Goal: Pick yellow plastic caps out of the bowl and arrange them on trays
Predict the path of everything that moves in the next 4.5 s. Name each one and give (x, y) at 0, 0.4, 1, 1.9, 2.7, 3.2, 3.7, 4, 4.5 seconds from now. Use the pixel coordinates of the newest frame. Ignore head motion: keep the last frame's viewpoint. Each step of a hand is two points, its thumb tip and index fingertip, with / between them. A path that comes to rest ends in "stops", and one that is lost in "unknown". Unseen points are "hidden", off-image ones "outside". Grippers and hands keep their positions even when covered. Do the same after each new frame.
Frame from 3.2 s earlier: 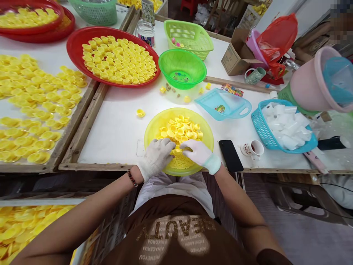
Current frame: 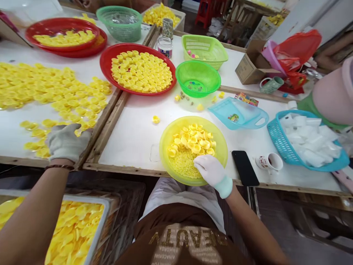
yellow plastic cap: hidden hidden (192, 155) (197, 158) (126, 153) outside outside (26, 131) (26, 131)
right hand: (196, 162)/(195, 168) (190, 169)/(193, 161) (197, 158)/(192, 156) (192, 161)/(191, 155) (192, 169)/(193, 163) (192, 166)/(192, 164) (190, 166)/(195, 163) (188, 168)/(186, 160) (197, 159)/(194, 158)

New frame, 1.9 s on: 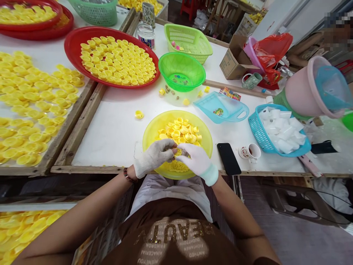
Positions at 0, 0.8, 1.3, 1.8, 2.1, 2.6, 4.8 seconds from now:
yellow plastic cap: (178, 152) (89, 151) outside outside outside stops
left hand: (178, 151)/(178, 151) (123, 142)/(128, 143) outside unknown
right hand: (177, 156)/(176, 151) (178, 165)/(179, 159) (178, 162)/(178, 159) (176, 162)/(181, 158) (173, 164)/(172, 156) (182, 154)/(179, 153) (170, 165)/(173, 157)

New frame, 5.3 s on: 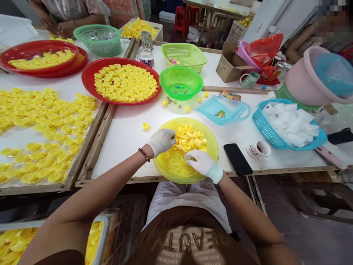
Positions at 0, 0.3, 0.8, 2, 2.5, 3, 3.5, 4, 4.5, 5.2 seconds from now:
yellow plastic cap: hidden hidden (185, 151) (144, 146) hidden hidden hidden hidden hidden hidden
left hand: (173, 139)/(173, 140) (172, 138)/(172, 140) (182, 150)/(182, 152) (137, 148)/(141, 147) (6, 135)/(3, 141) unknown
right hand: (188, 161)/(184, 161) (188, 160)/(185, 160) (186, 153)/(182, 151) (188, 165)/(186, 164) (188, 164)/(186, 161) (183, 163)/(185, 161) (184, 166)/(181, 166) (188, 157)/(185, 157) (195, 155)/(192, 156) (191, 160)/(189, 161)

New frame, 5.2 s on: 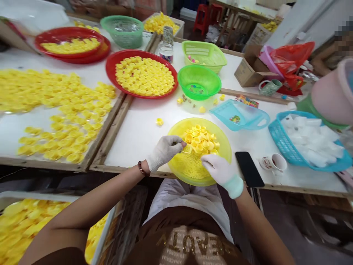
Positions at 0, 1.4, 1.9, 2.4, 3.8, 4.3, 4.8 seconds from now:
yellow plastic cap: hidden hidden hidden (193, 151) (183, 153) (82, 139) (85, 144)
left hand: (184, 144)/(182, 147) (99, 114)/(97, 118) unknown
right hand: (203, 161)/(200, 162) (198, 161)/(195, 161) (187, 168)/(189, 165) (201, 157)/(198, 155) (197, 165)/(196, 164) (196, 166)/(196, 164) (191, 165)/(196, 164)

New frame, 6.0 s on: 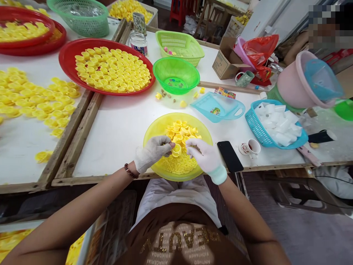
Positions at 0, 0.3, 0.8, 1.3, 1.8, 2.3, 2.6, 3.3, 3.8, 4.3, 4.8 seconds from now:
yellow plastic cap: (176, 150) (178, 150) (175, 142) (87, 130) (31, 162) (26, 164) stops
yellow plastic cap: hidden hidden hidden hidden hidden hidden (175, 147) (175, 148) (172, 148) (111, 147) (35, 145)
left hand: (177, 145)/(172, 148) (179, 146)/(173, 151) (177, 148)/(174, 152) (84, 130)/(89, 131) (32, 150)/(18, 163) (173, 145)/(174, 145) (171, 146)/(171, 146) (176, 145)/(174, 147) (173, 145)/(171, 147) (33, 129)/(39, 133) (101, 123)/(103, 123)
right hand: (188, 148)/(184, 146) (185, 147)/(179, 141) (181, 145)/(176, 142) (183, 161)/(185, 162) (178, 166)/(183, 162) (181, 162)/(178, 162) (181, 151)/(177, 148) (181, 162)/(180, 166) (184, 149)/(180, 148) (182, 161)/(181, 163) (168, 168)/(173, 161)

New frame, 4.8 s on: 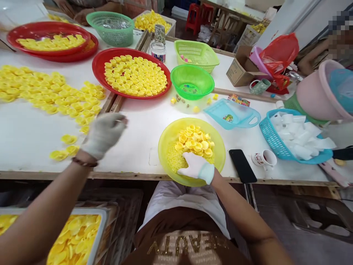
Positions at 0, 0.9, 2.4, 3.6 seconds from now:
yellow plastic cap: hidden (198, 154) hidden (79, 130)
left hand: (125, 123)/(126, 123) (191, 149)/(188, 151) (72, 120)/(74, 123) (187, 145)/(185, 146)
right hand: (180, 170)/(185, 164) (197, 155)/(194, 147) (192, 164)/(191, 168) (194, 158)/(190, 155)

